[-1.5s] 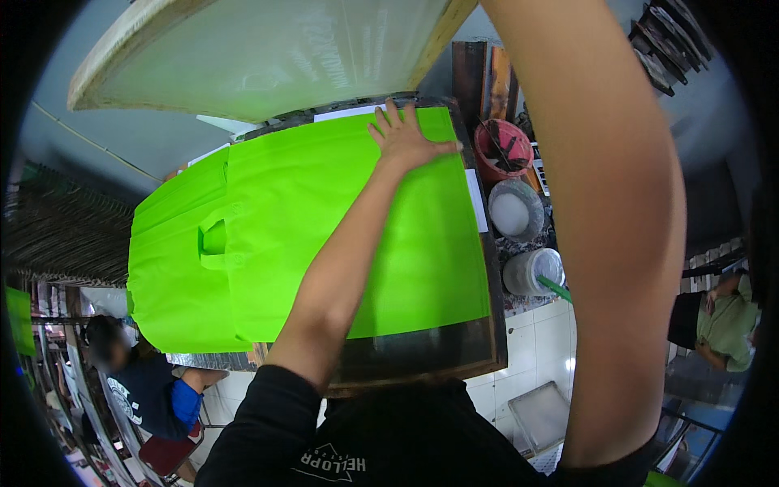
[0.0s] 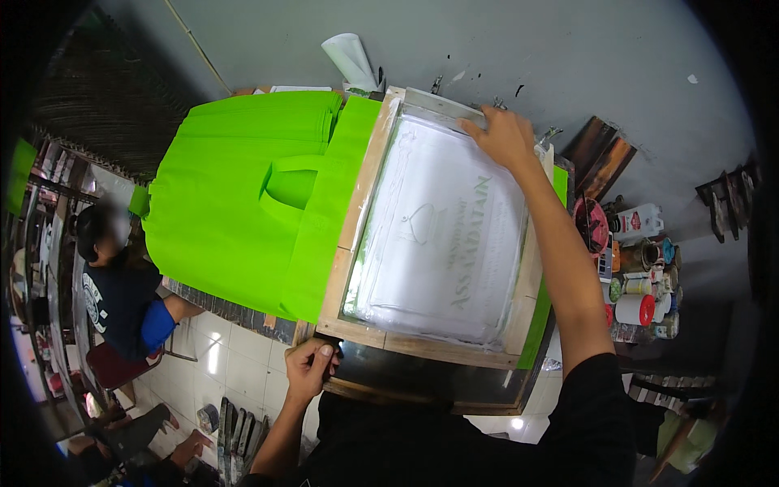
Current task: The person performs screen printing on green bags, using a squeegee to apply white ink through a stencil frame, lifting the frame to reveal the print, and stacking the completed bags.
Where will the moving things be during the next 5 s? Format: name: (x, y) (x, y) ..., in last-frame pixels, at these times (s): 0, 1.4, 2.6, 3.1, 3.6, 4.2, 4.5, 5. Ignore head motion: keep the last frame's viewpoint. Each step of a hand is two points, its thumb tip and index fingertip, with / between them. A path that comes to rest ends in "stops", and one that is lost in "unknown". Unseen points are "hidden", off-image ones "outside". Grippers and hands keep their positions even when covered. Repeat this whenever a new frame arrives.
metal squeegee: (443, 108) (459, 252) (498, 179) (518, 274) (515, 274) (488, 270) (488, 261) (470, 158)
left hand: (326, 346)/(333, 355) (326, 344)/(333, 351) (339, 354)/(340, 355) (335, 364)/(339, 365) (335, 360)/(340, 364) (333, 352)/(342, 363) (333, 350)/(342, 358) (331, 342)/(337, 347)
right hand: (461, 126)/(482, 116) (485, 254)/(485, 244) (503, 200)/(523, 210) (521, 282)/(536, 302) (516, 275)/(529, 297) (484, 268)/(499, 286) (488, 252)/(493, 266) (497, 193)/(510, 187)

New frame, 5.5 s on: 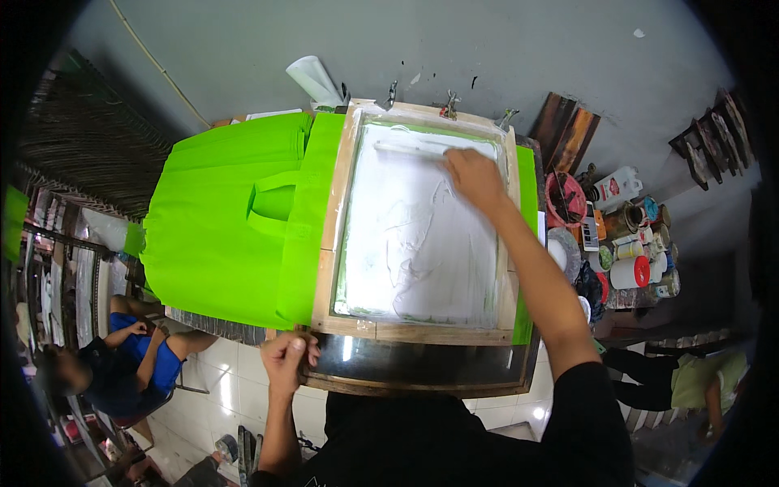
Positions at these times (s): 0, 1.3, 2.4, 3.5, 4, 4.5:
wooden screen printing frame: (421, 222) (421, 222) (421, 222) (436, 58) (470, 58) (475, 39)
metal squeegee: (424, 146) (420, 193) (410, 310) hidden hidden hidden
green tote bag: (307, 219) (307, 219) (307, 219) (410, 224) (309, 240) (201, 250)
left hand: (301, 338)/(314, 342) (390, 192)/(382, 182) (360, 334)/(320, 282) (287, 235)/(289, 243) (178, 231)/(178, 229) (291, 300)/(273, 263)
right hand: (445, 163)/(451, 156) (445, 202)/(471, 203) (442, 327)/(454, 312) outside outside outside

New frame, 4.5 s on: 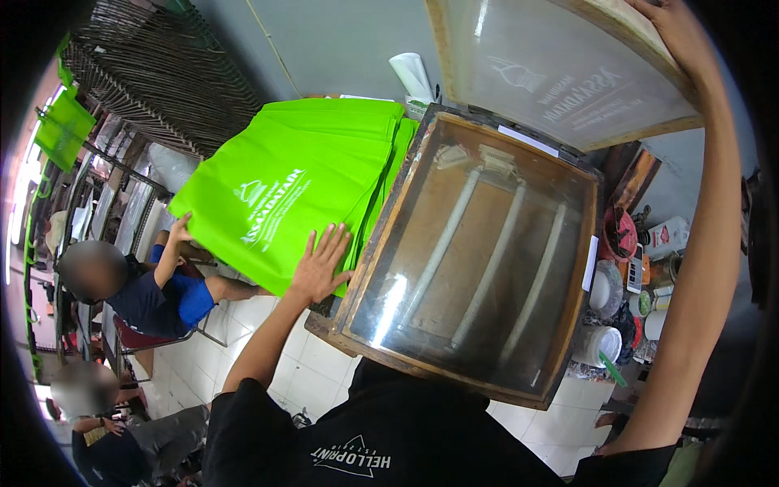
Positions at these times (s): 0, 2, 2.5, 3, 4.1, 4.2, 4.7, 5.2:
wooden screen printing frame: (560, 67) hidden hidden (509, 57) (489, 218) stops
metal squeegee: hidden hidden hidden hidden (466, 285) (463, 287) (491, 212) (514, 134)
green tote bag: hidden (486, 236) (481, 234) (482, 231) (414, 178) stops
left hand: (349, 267)/(343, 228) (577, 236)/(563, 171) (579, 233)/(563, 170) (590, 218)/(569, 159) (444, 321)/(437, 336) (444, 322)/(436, 338) (437, 326)/(433, 339) (455, 300)/(465, 295)

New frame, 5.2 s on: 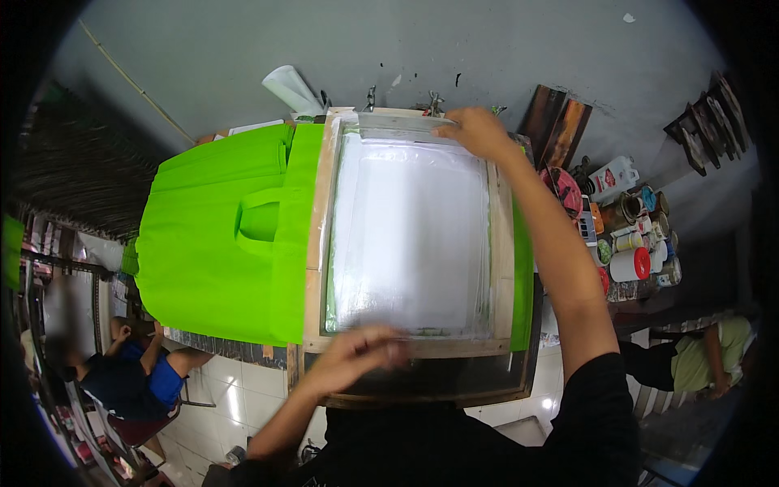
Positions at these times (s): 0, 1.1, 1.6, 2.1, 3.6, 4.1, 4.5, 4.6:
wooden screen printing frame: (411, 229) (411, 229) (411, 229) (413, 225) hidden hidden hidden (465, 45)
metal squeegee: (411, 124) (401, 260) (401, 329) (403, 318) hidden hidden hidden hidden
green tote bag: (295, 231) (295, 231) (295, 231) (295, 231) (203, 280) (116, 399) stops
green tote bag: (204, 234) (204, 234) (204, 234) (204, 234) (204, 234) (204, 234) (204, 253) (213, 263)
left hand: (390, 342)/(401, 329) (371, 263)/(360, 251) (366, 347)/(356, 319) (342, 355)/(209, 308) (110, 259)/(94, 252) (288, 339)/(274, 321) (232, 300)/(230, 286) (265, 316)/(267, 296)
right hand: (434, 134)/(449, 123) (419, 267)/(455, 258) (431, 336)/(445, 326) (477, 328)/(490, 308) unknown

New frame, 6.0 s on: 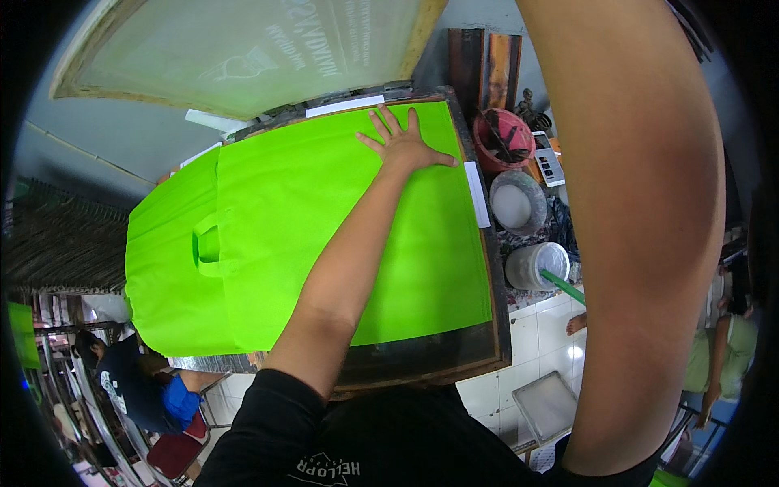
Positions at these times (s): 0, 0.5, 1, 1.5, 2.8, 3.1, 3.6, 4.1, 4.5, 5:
wooden screen printing frame: hidden hidden (247, 52) (342, 214) (342, 217) stops
metal squeegee: hidden hidden hidden (320, 302) (304, 133) (307, 112) (305, 123) (308, 201) (322, 302) (330, 322)
green tote bag: (347, 229) (345, 226) (344, 224) (240, 248) stops

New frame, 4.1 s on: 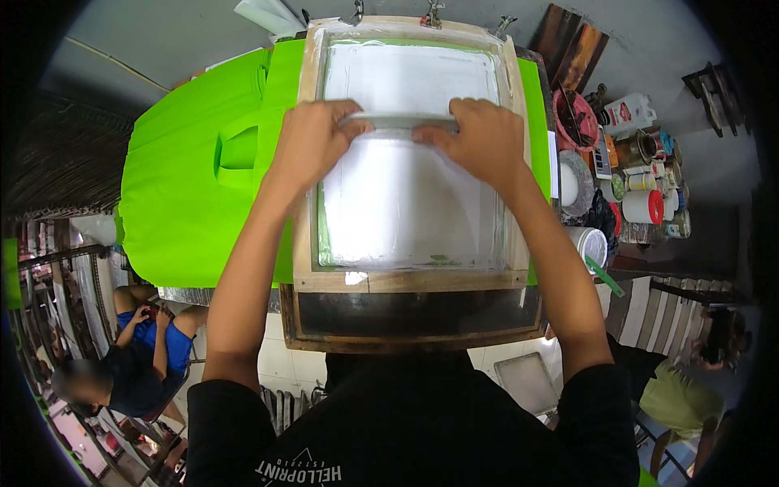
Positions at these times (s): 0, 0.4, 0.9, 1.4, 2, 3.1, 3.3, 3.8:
wooden screen printing frame: (411, 153) (411, 153) (411, 153) (411, 150) (413, 148) (410, 150) (416, 147) (394, 58)
metal squeegee: (399, 121) (399, 241) (403, 265) (449, 240) (605, 153) outside stops
left hand: (368, 128)/(353, 115) (359, 246)/(353, 230) (365, 291)/(324, 236) (352, 286)/(286, 234) (348, 285)/(290, 233) (341, 292)/(264, 260) (337, 303)/(223, 264) (189, 160)/(112, 128)
right hand: (420, 136)/(460, 125) (428, 248)/(459, 234) (437, 274)/(454, 264) (478, 245)/(495, 234) (603, 164)/(582, 142) outside (618, 55)/(628, 8) unknown

